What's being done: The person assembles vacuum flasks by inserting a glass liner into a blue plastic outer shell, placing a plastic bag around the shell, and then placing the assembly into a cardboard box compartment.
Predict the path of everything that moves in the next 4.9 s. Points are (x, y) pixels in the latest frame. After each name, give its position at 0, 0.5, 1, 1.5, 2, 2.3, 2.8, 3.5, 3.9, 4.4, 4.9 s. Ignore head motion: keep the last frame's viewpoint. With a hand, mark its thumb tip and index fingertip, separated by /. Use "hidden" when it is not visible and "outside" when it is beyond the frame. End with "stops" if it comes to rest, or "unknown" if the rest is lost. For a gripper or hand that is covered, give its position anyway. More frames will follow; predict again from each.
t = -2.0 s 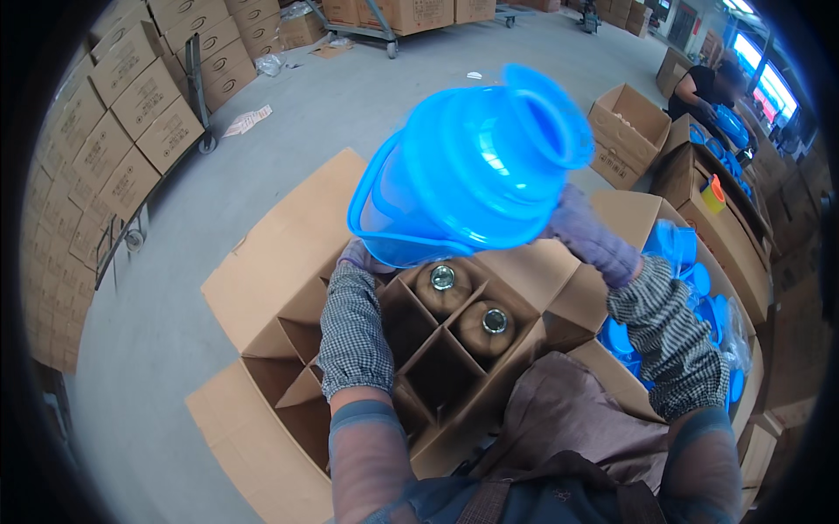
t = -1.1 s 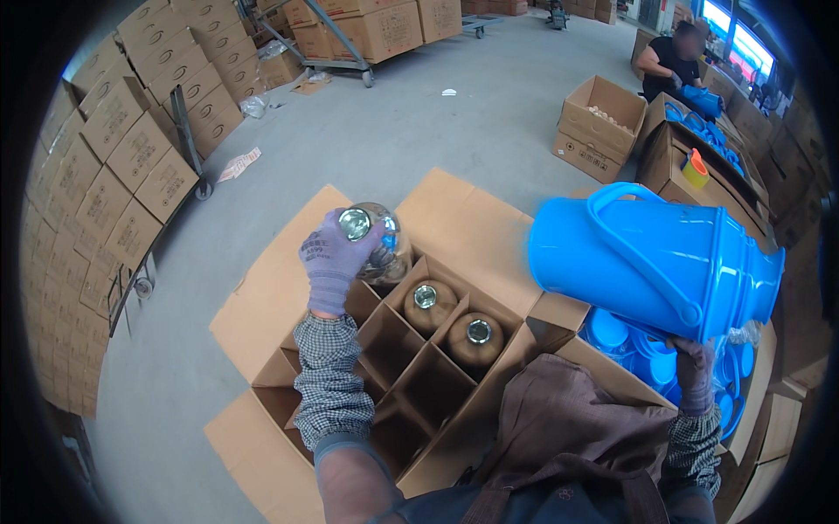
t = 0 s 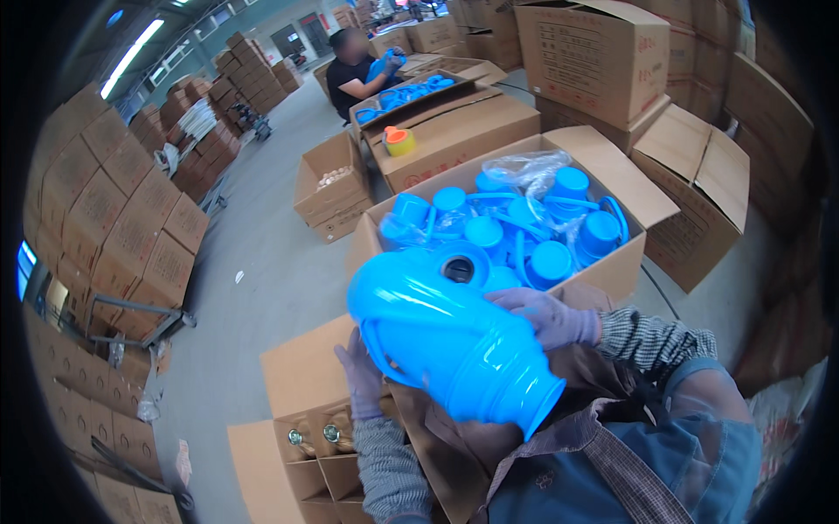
blue plastic flask shell: (452, 341) (537, 347) (535, 322) (545, 320) (547, 318) (545, 330) (561, 306) (540, 331) stops
blue round base cap: (459, 267) (459, 267) (467, 245) (512, 242) (522, 234) (511, 247) (539, 227) (514, 257) (518, 243) stops
clear plastic bag: (527, 170) (527, 170) (527, 170) (527, 170) (527, 170) (527, 170) (527, 170) (535, 166) (504, 202) (484, 221) (492, 219)
left hand: (340, 345)/(354, 328) (485, 302)/(478, 302) (449, 300)/(438, 285) (473, 290)/(468, 254) (476, 305)/(475, 264) (466, 267)/(481, 250) (444, 268)/(445, 255) (439, 259)/(458, 258) (472, 224)/(469, 226) (435, 259)/(442, 255) (458, 245)/(459, 237)
right hand: (513, 348)/(490, 320) (546, 284)/(535, 272) (485, 242)/(482, 226) (549, 245)/(519, 227) (568, 250)/(527, 234) (548, 313)/(509, 268) (538, 254)/(522, 223) (513, 179)/(514, 156) (502, 239)/(497, 233) (528, 211)/(519, 207) (530, 233)/(527, 223)

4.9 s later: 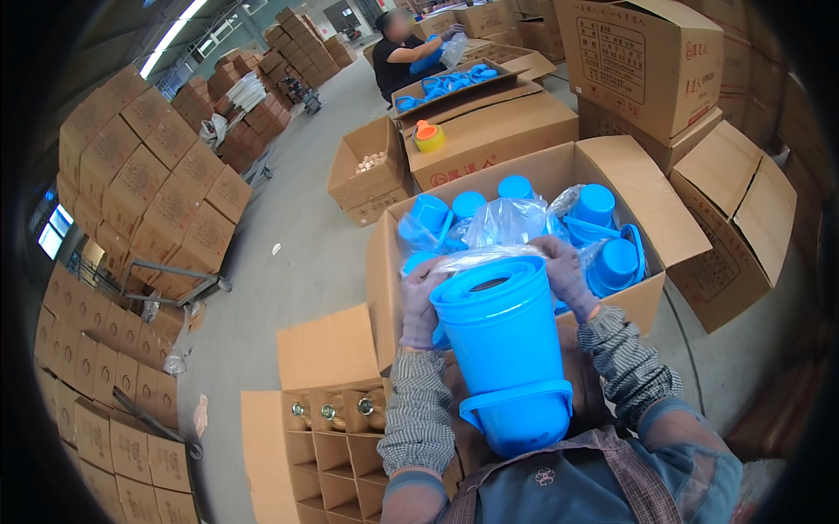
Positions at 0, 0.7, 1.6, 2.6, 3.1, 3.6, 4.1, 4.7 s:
blue plastic flask shell: (509, 367) (509, 355) (538, 298) (565, 175) (566, 190) (566, 191) (564, 192) (561, 203)
blue round base cap: (489, 286) (499, 270) (543, 216) hidden hidden hidden hidden hidden
clear plastic bag: (501, 233) (493, 303) (540, 243) (565, 199) (551, 194) stops
blue plastic cup lid: (515, 190) (515, 190) (515, 190) (515, 190) (515, 190) (523, 195) (547, 159) (568, 175)
left hand: (448, 267)/(452, 257) (473, 418)/(479, 418) (476, 324)/(477, 312) (542, 180)/(547, 181) (508, 177)/(503, 175) (530, 204)/(506, 178) (557, 160)/(529, 142) (506, 207)/(490, 193)
right hand: (529, 260)/(530, 247) (550, 499)/(530, 473) (597, 347)/(594, 318) (572, 127)/(571, 119) (575, 155)/(576, 151) stops

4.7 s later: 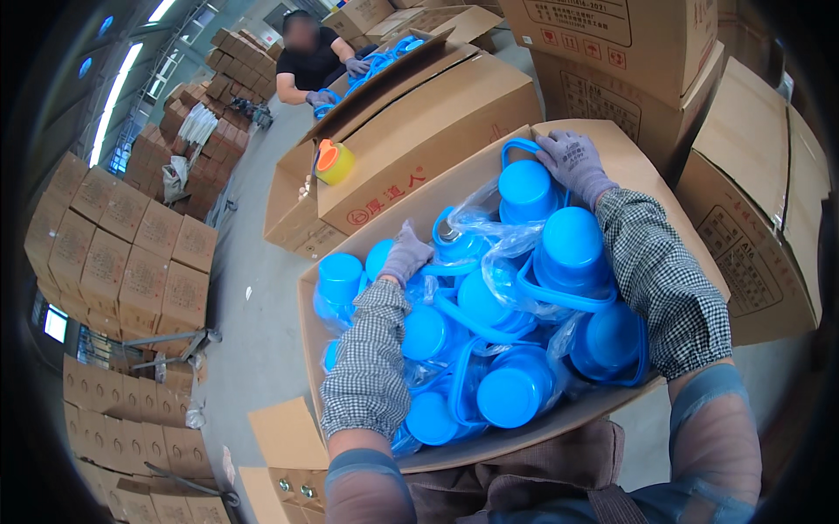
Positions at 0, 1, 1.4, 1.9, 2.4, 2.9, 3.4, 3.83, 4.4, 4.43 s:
clear plastic bag: (505, 229) (505, 229) (505, 229) (505, 229) (505, 229) (528, 179) (518, 198) stops
small cork stopper: (447, 228) (449, 233) (446, 382) (198, 190) hidden hidden hidden hidden hidden hidden
blue plastic flask shell: (458, 245) (458, 245) (458, 245) (458, 245) (458, 245) (466, 240) (432, 228) (294, 272) (404, 503) (403, 511)
clear plastic bag: (472, 216) (472, 216) (472, 216) (472, 216) (472, 216) (472, 216) (453, 259) (466, 233) (454, 257) (454, 257)
blue round base cap: hidden hidden hidden hidden hidden hidden hidden (445, 252) (344, 383) (343, 414)
silvery glass liner: hidden hidden (453, 232) (453, 232) (453, 232) (456, 229) (403, 203) hidden hidden hidden
left hand: (445, 247)/(425, 225) (443, 242)/(430, 220) (427, 380)/(441, 358) (458, 443)/(451, 419) (403, 313)/(393, 289) (447, 278)/(446, 256) (399, 191)/(388, 184) (121, 257)/(137, 257) outside outside
right hand: (541, 152)/(543, 139) (554, 152)/(553, 137) (440, 402)/(411, 364) (231, 212)/(252, 206) (514, 236)/(511, 206) (540, 150)/(539, 139) (516, 228)/(511, 203) (491, 228)/(496, 191) (357, 367)/(354, 364) (349, 388)/(348, 387)

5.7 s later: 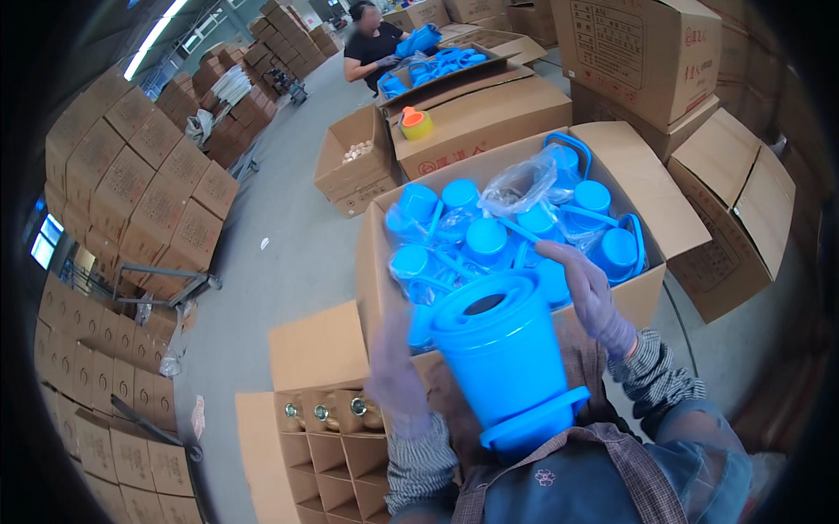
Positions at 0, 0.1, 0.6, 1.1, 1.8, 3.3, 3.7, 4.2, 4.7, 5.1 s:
blue plastic flask shell: (509, 367) (499, 376) (499, 372) (513, 367) (479, 418) (379, 451) (383, 459) (393, 453) (358, 418) (386, 332)
blue round base cap: (484, 305) (465, 310) (465, 306) (413, 272) (423, 286) stops
silvery glass liner: hidden hidden hidden (492, 333) (393, 428) (370, 448) (382, 459) (376, 452) (372, 447) (370, 444)
left hand: (384, 370)/(414, 316) (382, 385)/(402, 331) (415, 322)/(402, 288) (377, 271)/(379, 267) (408, 447)/(398, 403) unknown
right hand: (553, 288)/(536, 262) (541, 297)/(524, 267) (536, 272)/(508, 255) (545, 290)/(536, 275) (541, 404)/(515, 388) (397, 441)/(375, 432) (388, 448)/(374, 423) (426, 444)/(397, 425) (388, 421)/(362, 385) (434, 341)/(422, 302)

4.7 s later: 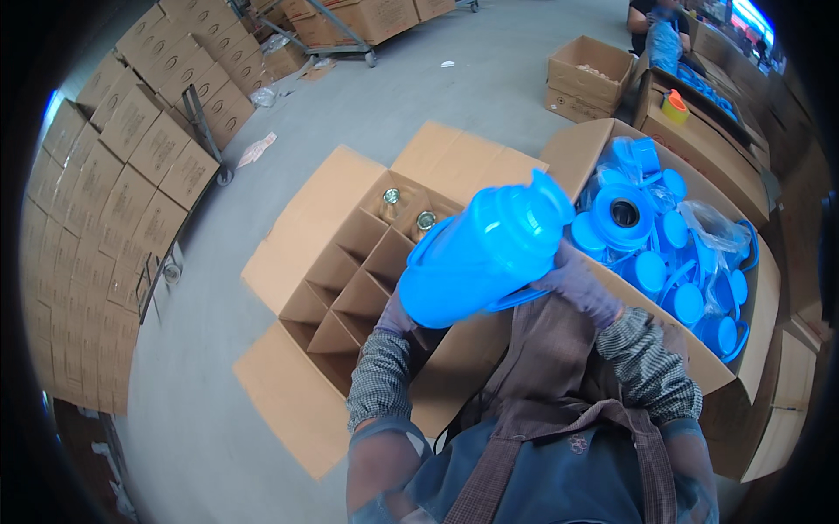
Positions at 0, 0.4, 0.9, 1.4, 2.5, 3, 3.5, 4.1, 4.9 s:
blue plastic flask shell: (485, 253) (580, 213) (636, 212) (662, 244) (616, 307) (645, 340) (654, 332) (657, 335) (654, 339)
blue round base cap: (623, 214) (623, 214) (623, 214) (623, 214) (623, 214) (623, 214) (655, 188) (703, 252) (697, 260)
silvery glass liner: (464, 288) (447, 283) (443, 261) (446, 294) stops
right hand: (537, 280)/(537, 231) (633, 257)/(641, 223) (703, 278)/(709, 262) (717, 307)/(725, 285) (648, 374)/(657, 349) (697, 286)/(692, 280) (744, 258)/(730, 243) (738, 282)/(720, 252) (708, 295)/(715, 266)

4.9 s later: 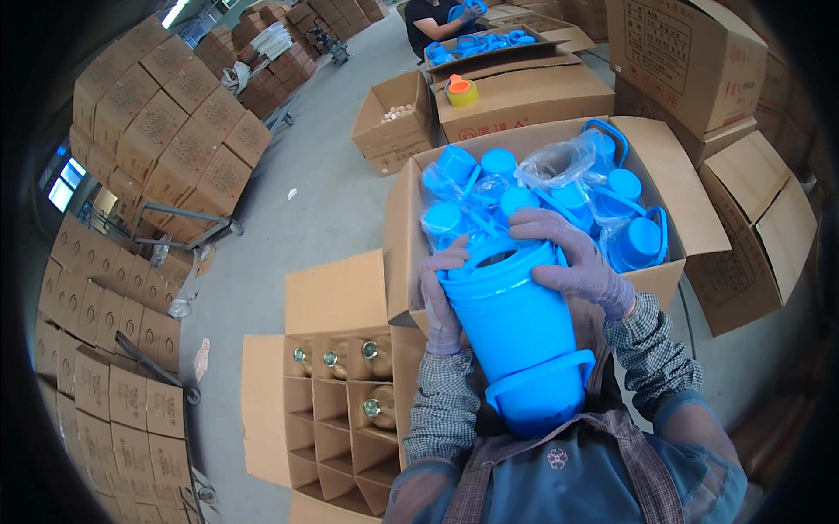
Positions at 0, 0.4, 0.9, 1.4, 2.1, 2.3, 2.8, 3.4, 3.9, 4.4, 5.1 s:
blue plastic flask shell: (522, 347) (524, 347) (531, 332) (519, 318) (519, 325) (519, 325) (523, 322) (580, 211) (566, 142) (549, 159) (553, 162)
clear plastic bag: (556, 162) (556, 162) (556, 162) (552, 163) (510, 189) (479, 227) (470, 278) (498, 212) (525, 139) (541, 169) (542, 175)
blue round base cap: (497, 259) (487, 266) (516, 253) (502, 247) (489, 259) (489, 259) (487, 253) hidden hidden hidden hidden
blue plastic cup lid: (455, 165) (455, 165) (455, 165) (455, 165) (455, 165) (455, 165) (455, 165) (455, 165) (455, 165) (455, 165) (485, 119)
left hand: (438, 268)/(461, 264) (453, 266)/(466, 255) (440, 249)/(445, 231) (483, 238)/(484, 217) (454, 201)/(443, 185) (404, 281)/(388, 268) (508, 408)/(497, 401) (495, 252)/(497, 252) (534, 168)/(538, 170) (512, 155)/(504, 146) (491, 133)/(461, 109)
right hand: (534, 278)/(521, 246) (515, 300)/(502, 265) (566, 215)/(559, 188) (578, 148)/(599, 144) (595, 230)/(584, 213) (593, 286)/(583, 265) (575, 460)/(557, 428) (713, 220)/(691, 203) (596, 107)/(592, 109) (546, 128)/(550, 134) (642, 172)/(646, 155)

